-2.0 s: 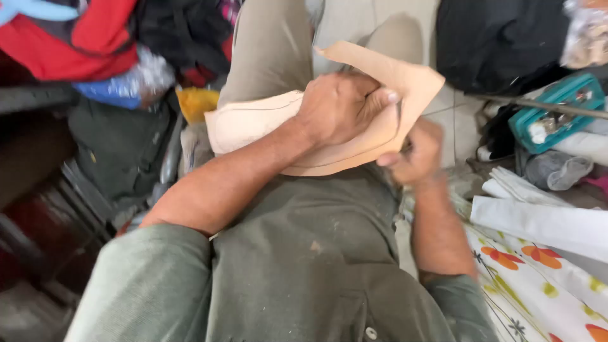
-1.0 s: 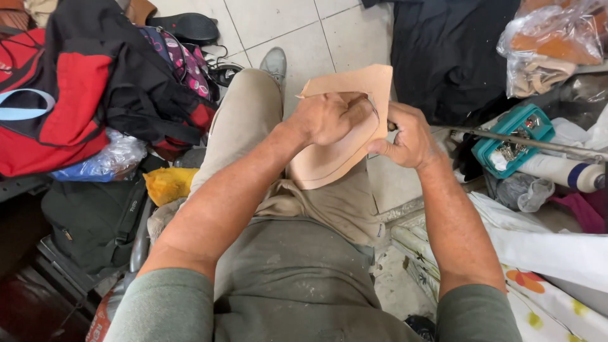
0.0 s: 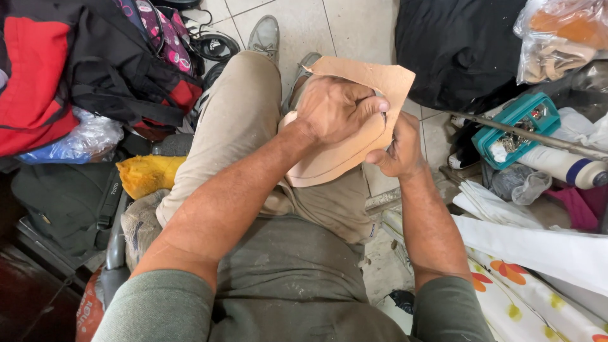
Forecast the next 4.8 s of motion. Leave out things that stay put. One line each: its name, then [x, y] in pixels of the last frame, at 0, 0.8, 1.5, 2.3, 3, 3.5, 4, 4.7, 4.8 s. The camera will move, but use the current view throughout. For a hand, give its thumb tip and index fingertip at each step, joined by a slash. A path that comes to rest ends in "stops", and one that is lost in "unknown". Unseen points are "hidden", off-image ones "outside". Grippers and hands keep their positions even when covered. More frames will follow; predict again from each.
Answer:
tan leather sheet with sole outline: [347, 149] [346, 152] [305, 202] [298, 241] [298, 237] [297, 238] [295, 242] [291, 241] [290, 239]
small dark-handled knife: [388, 138] [381, 125] hidden hidden hidden hidden hidden hidden hidden
left hand: [385, 99]/[362, 109] [385, 103]/[358, 115] [318, 169]/[306, 157] [310, 213]/[318, 207] [317, 201]/[322, 184] [317, 212]/[323, 182] [320, 211]/[318, 199] [306, 223]/[308, 200] [305, 219]/[302, 207]
right hand: [371, 161]/[380, 133] [369, 170]/[370, 138] [326, 214]/[346, 183] [327, 277]/[334, 216] [317, 280]/[326, 217] [317, 288]/[319, 219] [316, 278]/[319, 212] [328, 269]/[320, 219] [332, 269]/[325, 228]

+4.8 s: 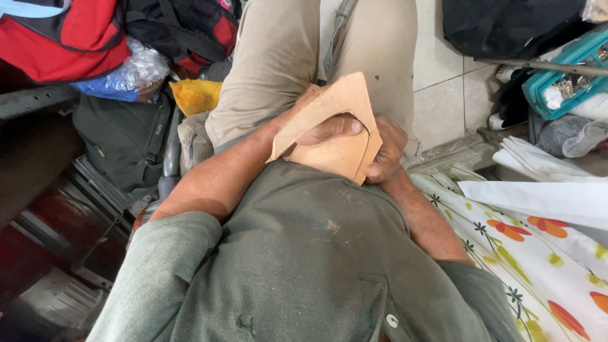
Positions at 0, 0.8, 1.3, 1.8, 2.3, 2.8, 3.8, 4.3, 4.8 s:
tan leather sheet with sole outline: [334, 149] [345, 146] [337, 139] [343, 131] [343, 135] [343, 131] [339, 122] [338, 115] [337, 118]
left hand: [352, 125]/[349, 113] [375, 112]/[361, 119] [373, 102]/[366, 114] [375, 102]/[359, 109] [381, 96]/[371, 107] [381, 103]/[372, 116] [374, 86]/[370, 95] [387, 81]/[353, 101] [386, 79]/[342, 97]
right hand: [376, 177]/[368, 145] [343, 169]/[367, 130] [347, 154]/[366, 136] [356, 149]/[373, 120] [379, 116]/[366, 115] [382, 126]/[364, 117] [353, 141]/[373, 133] [352, 144]/[369, 120] [356, 138]/[354, 115]

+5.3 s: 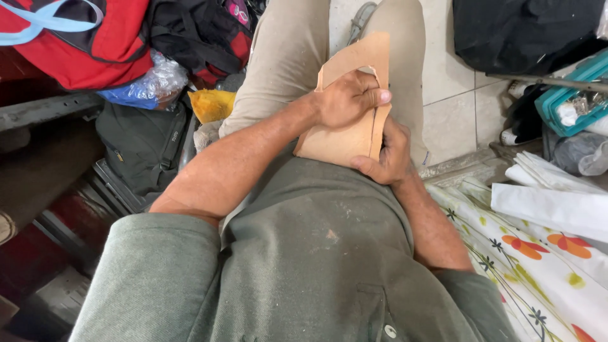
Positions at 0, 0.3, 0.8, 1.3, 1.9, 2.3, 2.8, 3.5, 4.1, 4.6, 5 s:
tan leather sheet with sole outline: [346, 133] [348, 134] [348, 130] [345, 130] [346, 128] [346, 129] [345, 130] [357, 108] [344, 117] [340, 122] [339, 122]
small dark-handled knife: [384, 142] [382, 146] hidden hidden hidden [384, 142] [380, 144] [398, 118] hidden hidden hidden
left hand: [391, 95]/[365, 107] [393, 99]/[367, 110] [395, 86]/[372, 101] [392, 87]/[363, 99] [394, 84]/[367, 96] [392, 87]/[375, 101] [390, 89]/[367, 101] [408, 65]/[379, 71] [381, 81]/[352, 92] [381, 85]/[356, 94] [386, 81]/[357, 90]
right hand: [357, 162]/[370, 134] [355, 162]/[377, 146] [354, 155]/[385, 138] [389, 115]/[386, 136] [385, 107]/[383, 132] [363, 165]/[371, 125] [353, 154]/[375, 144] [370, 123]/[390, 114] [381, 107]/[373, 120] [358, 146]/[360, 115] [350, 143]/[369, 136]

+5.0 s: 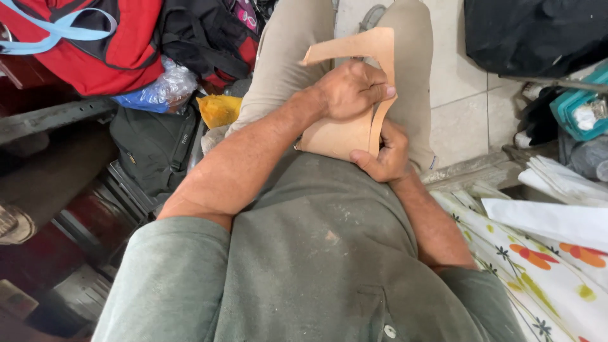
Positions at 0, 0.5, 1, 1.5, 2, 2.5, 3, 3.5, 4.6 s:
tan leather sheet with sole outline: [344, 129] [354, 106] [360, 98] [356, 100] [357, 107] [346, 127] [346, 130] [357, 92] [341, 133]
small dark-handled knife: hidden [400, 116] [408, 95] [403, 100] hidden hidden hidden hidden hidden
left hand: [393, 88]/[363, 97] [406, 74]/[380, 76] [407, 55]/[376, 57] [404, 57]/[370, 58] [404, 66]/[373, 71] [393, 94]/[360, 96] [395, 98]/[366, 98] [392, 40]/[374, 44] [393, 96]/[382, 108]
right hand: [355, 151]/[374, 144] [371, 124]/[382, 114] [397, 110]/[396, 99] [390, 113]/[396, 105] [382, 120]/[380, 102] [354, 152]/[370, 131] [353, 157]/[382, 151] [382, 91]/[394, 104] [351, 164]/[378, 138]

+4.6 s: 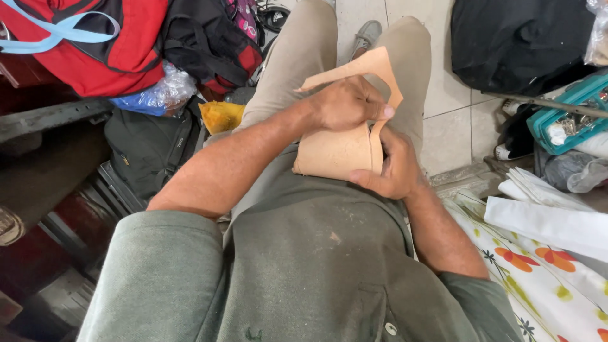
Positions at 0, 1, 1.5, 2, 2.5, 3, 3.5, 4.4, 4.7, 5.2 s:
tan leather sheet with sole outline: [340, 144] [342, 125] [344, 124] [345, 136] [341, 145] [363, 86] [370, 96] [364, 101] stops
left hand: [388, 111]/[377, 122] [386, 96]/[347, 94] [392, 78]/[371, 99] [393, 99]/[373, 112] [396, 116]/[360, 118] [423, 27]/[384, 32] [430, 30]/[390, 36] [429, 40]/[386, 42] stops
right hand: [350, 174]/[374, 150] [360, 137]/[384, 144] [358, 141]/[378, 123] [358, 157]/[374, 134] [355, 166]/[381, 162] [395, 68]/[393, 71] [392, 85]/[414, 81] [390, 87]/[406, 91] [392, 98]/[400, 100] [394, 101]/[401, 110]

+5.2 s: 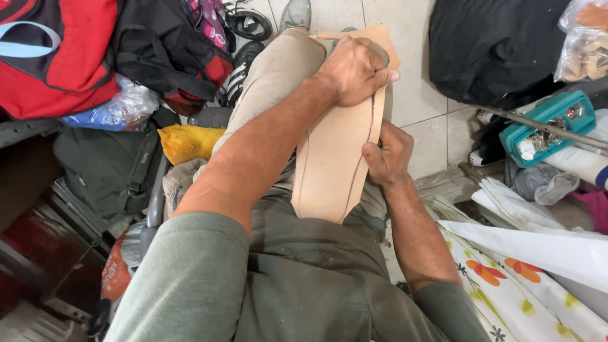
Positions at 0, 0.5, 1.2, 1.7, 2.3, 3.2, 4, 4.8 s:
tan leather sheet with sole outline: [340, 138] [369, 150] [371, 147] [348, 135] [348, 143] [341, 148] [363, 154] [315, 238]
small dark-handled knife: hidden [403, 143] hidden hidden hidden [354, 168] [394, 195] [385, 230]
left hand: [399, 73]/[359, 74] [392, 89]/[364, 97] [402, 80]/[378, 88] [392, 79]/[371, 74] [396, 85]/[372, 80] [410, 70]/[385, 74] [414, 121]/[386, 119] [351, 248]/[328, 220]
right hand: [369, 145]/[377, 147] [397, 127]/[381, 126] [392, 105]/[385, 108] [379, 97]/[386, 117] [380, 99]/[386, 117] [354, 154]/[354, 165] [388, 195]/[385, 197] [390, 280]/[361, 219]

